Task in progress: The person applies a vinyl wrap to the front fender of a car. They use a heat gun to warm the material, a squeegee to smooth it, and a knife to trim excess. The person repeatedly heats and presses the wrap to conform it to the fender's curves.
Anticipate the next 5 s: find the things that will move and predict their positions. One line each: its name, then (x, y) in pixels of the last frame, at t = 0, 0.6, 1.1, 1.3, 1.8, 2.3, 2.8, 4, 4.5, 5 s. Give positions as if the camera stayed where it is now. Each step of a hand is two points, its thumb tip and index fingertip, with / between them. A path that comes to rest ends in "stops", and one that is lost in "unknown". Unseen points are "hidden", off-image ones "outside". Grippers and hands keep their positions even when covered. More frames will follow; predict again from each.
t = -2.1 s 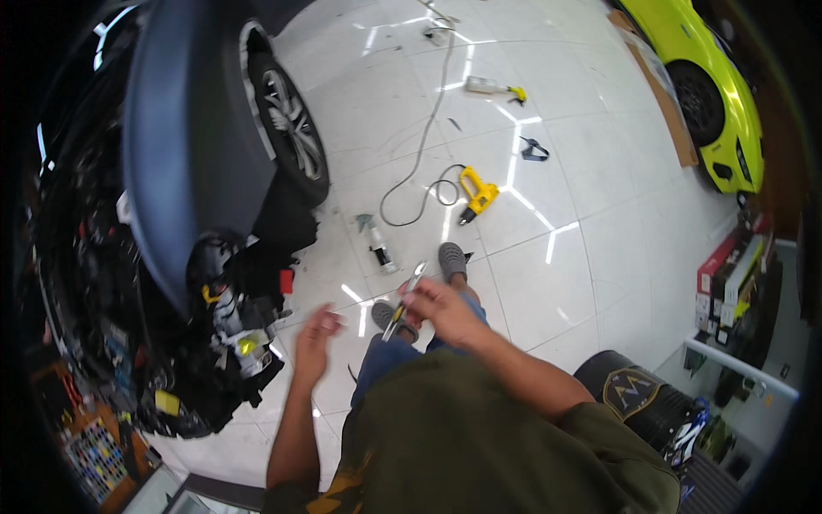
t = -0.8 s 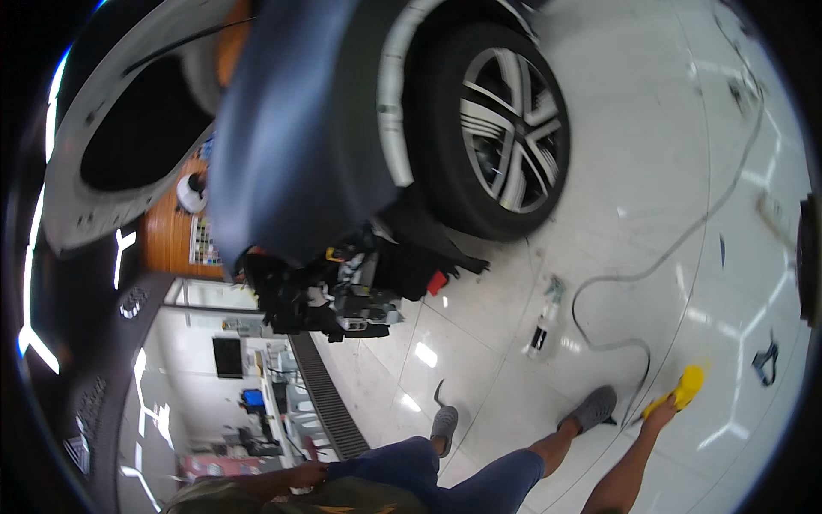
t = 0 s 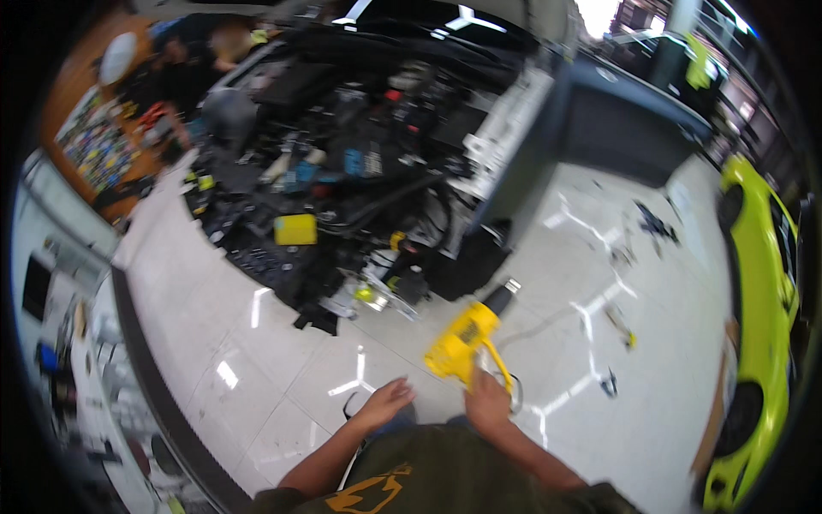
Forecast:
yellow heat gun: (467, 337) (410, 329) (428, 290) (427, 286) (416, 290) (422, 273) (409, 271) (434, 304) (436, 300) (413, 323)
left hand: (412, 392)/(408, 379) (403, 345)/(408, 346) (405, 301)/(405, 298) (402, 295)/(402, 294) (392, 298)/(394, 297) (397, 282)/(398, 280) (393, 285)/(389, 283) (424, 320)/(438, 317) (431, 320)/(444, 315) (412, 342)/(425, 338)
right hand: (471, 391)/(479, 364) (441, 391)/(430, 373) (513, 258)/(517, 235) (496, 253)/(497, 224) (483, 238)/(482, 212) (527, 291)/(541, 272) (479, 249)/(506, 222) (480, 323)/(485, 309) (472, 243)/(475, 222) (468, 232)/(471, 229)

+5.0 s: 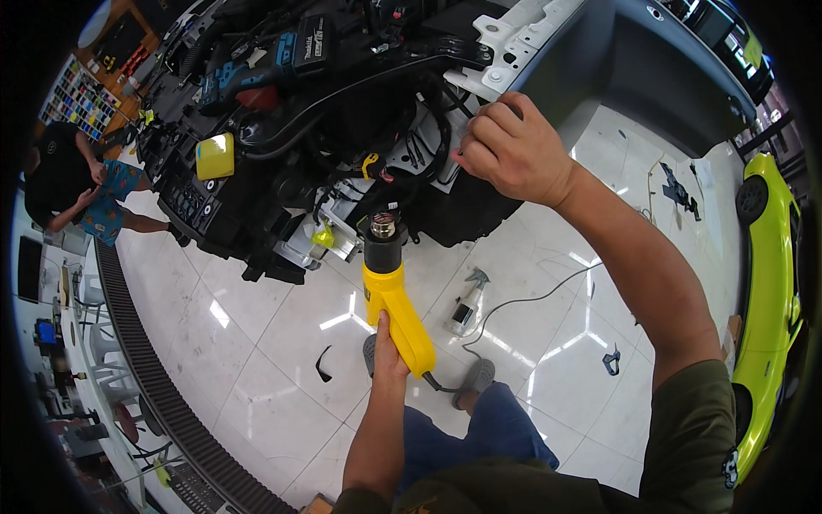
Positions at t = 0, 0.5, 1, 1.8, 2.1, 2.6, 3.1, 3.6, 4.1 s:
yellow heat gun: (385, 283) (398, 288) (468, 304) (493, 277) (529, 343) (546, 371) (556, 376) (556, 390) (547, 382)
left hand: (382, 311)/(401, 305) (395, 315)/(413, 309) (461, 334)/(474, 326) (476, 292)/(478, 273) (529, 192)/(529, 174) (526, 166)/(529, 154) (524, 166)/(524, 158) (513, 153)/(515, 135) (504, 155)/(503, 138)
right hand: (469, 153)/(475, 148) (476, 213)/(483, 186) (499, 351)/(501, 335) (529, 325)/(525, 317) (558, 378)/(559, 370) (561, 406)/(568, 404) (568, 412)/(575, 409) (566, 423)/(574, 420) (560, 417)/(568, 408)

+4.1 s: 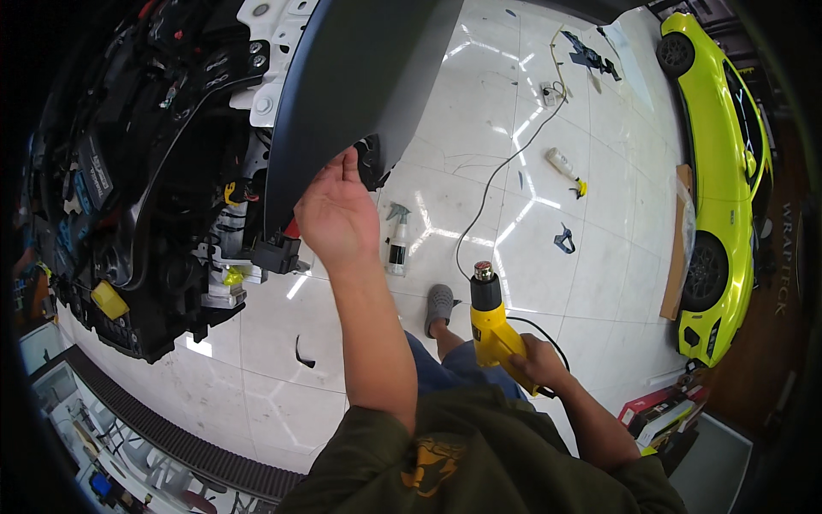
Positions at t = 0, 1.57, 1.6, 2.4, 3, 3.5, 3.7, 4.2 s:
yellow heat gun: (489, 324) (496, 320) (496, 319) (475, 302) (399, 292) (408, 319) (427, 313) (474, 286)
left hand: (329, 169)/(321, 145) (350, 138)/(345, 139) (348, 137)/(345, 139) (283, 208)/(306, 182) (288, 270)/(253, 239) (308, 146)/(288, 40) (309, 145)/(279, 48) (347, 137)/(327, 49)
right hand: (512, 357)/(519, 341) (510, 346)/(514, 335) (510, 345)/(514, 335) (508, 335)/(506, 315) (448, 340)/(443, 309) (450, 354)/(443, 332) (467, 345)/(461, 327) (505, 315)/(499, 297)

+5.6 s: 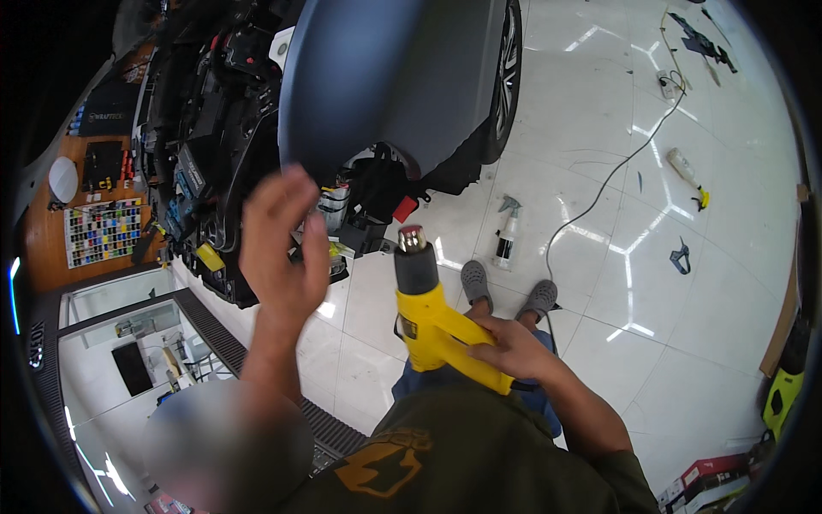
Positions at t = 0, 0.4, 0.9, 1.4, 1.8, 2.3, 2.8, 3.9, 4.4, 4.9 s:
yellow heat gun: (425, 315) (429, 309) (525, 328) (514, 333) (523, 342) (530, 342) (545, 337) (618, 274) (635, 219) (618, 231)
left hand: (318, 216)/(315, 186) (386, 201)/(388, 184) (431, 176)/(436, 166) (437, 171)/(433, 161) (436, 169)/(445, 174) (423, 166)/(434, 167) (407, 176)/(408, 162) (433, 188)/(399, 164) (414, 214)/(391, 200) (432, 193)/(401, 169)
right hand: (472, 349)/(468, 328) (470, 347)/(472, 334) (538, 367)/(550, 362) (530, 375)/(541, 372) (537, 383)/(548, 378) (543, 383)/(552, 375) (557, 375)/(565, 364) (654, 308)/(647, 297) (681, 233)/(670, 225) (666, 243)/(657, 234)

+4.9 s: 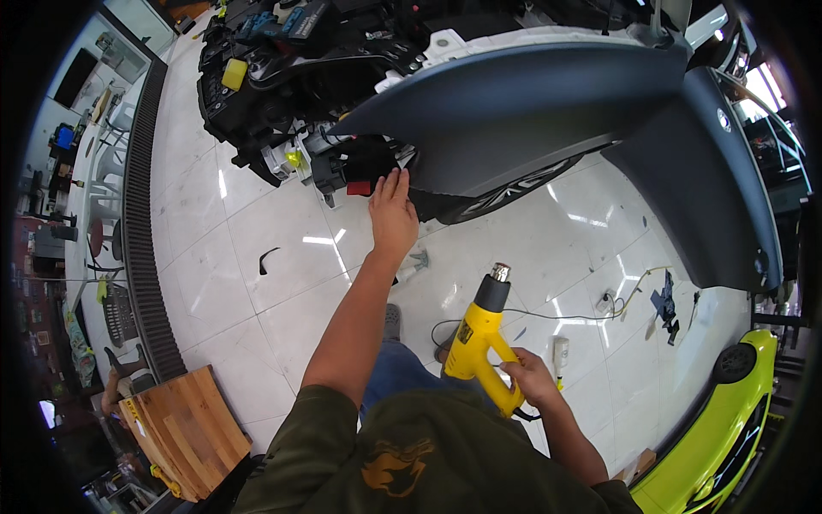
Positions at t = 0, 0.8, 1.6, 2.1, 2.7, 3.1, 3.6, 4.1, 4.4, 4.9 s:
yellow heat gun: (478, 332) (469, 360) (463, 331) (440, 336) (488, 279) (504, 263) (468, 270) (470, 264) (480, 267) (479, 243)
left hand: (402, 200)/(404, 170) (419, 172)/(422, 172) (343, 359)/(341, 358) (448, 343)/(440, 324) (424, 297)/(425, 285) (373, 318)/(372, 315) (391, 311)/(394, 304) (408, 300)/(408, 292) (399, 305)/(399, 298) (381, 334)/(380, 329)
right hand: (502, 366)/(500, 357) (479, 397)/(483, 392) (486, 360)/(484, 355) (461, 367)/(478, 339) (482, 314)/(488, 294) (489, 291)/(494, 286) (478, 287)/(484, 280) (467, 282)/(472, 272) (478, 283)/(484, 271) (473, 257)/(478, 251)

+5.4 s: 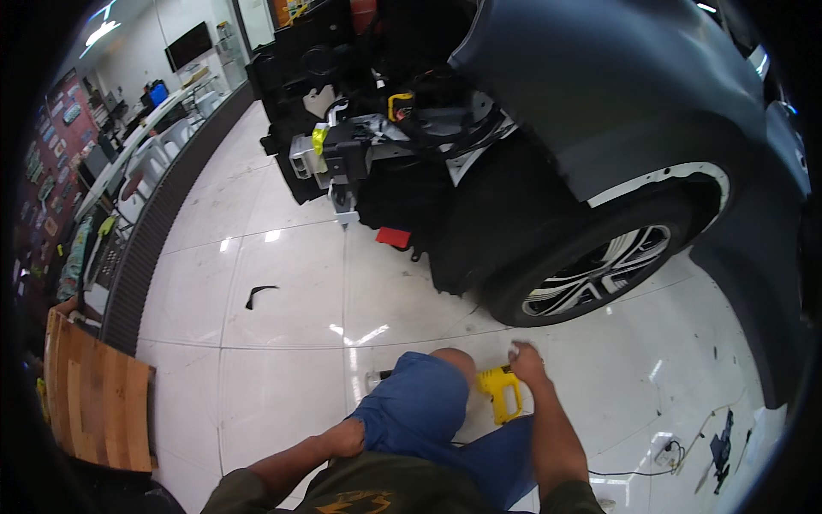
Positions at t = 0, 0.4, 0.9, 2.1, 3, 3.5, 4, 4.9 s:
red squeegee with dark felt edge: (393, 238) (393, 238) (393, 238) (393, 238) (411, 211) (516, 292) (602, 181) (598, 95)
left hand: (369, 438)/(369, 433) (377, 280)/(375, 274) (393, 233)/(383, 233) (405, 245)/(407, 246) (412, 221)/(409, 221) (495, 331)/(507, 318) (518, 299)/(525, 295) (481, 319)/(485, 316)
right hand: (519, 351)/(524, 342) (583, 88)/(620, 21) (553, 138)/(593, 36) (592, 161)/(597, 65) (580, 160)/(589, 70) (497, 318)/(521, 302) (608, 196)/(616, 181) (589, 137)/(640, 76)

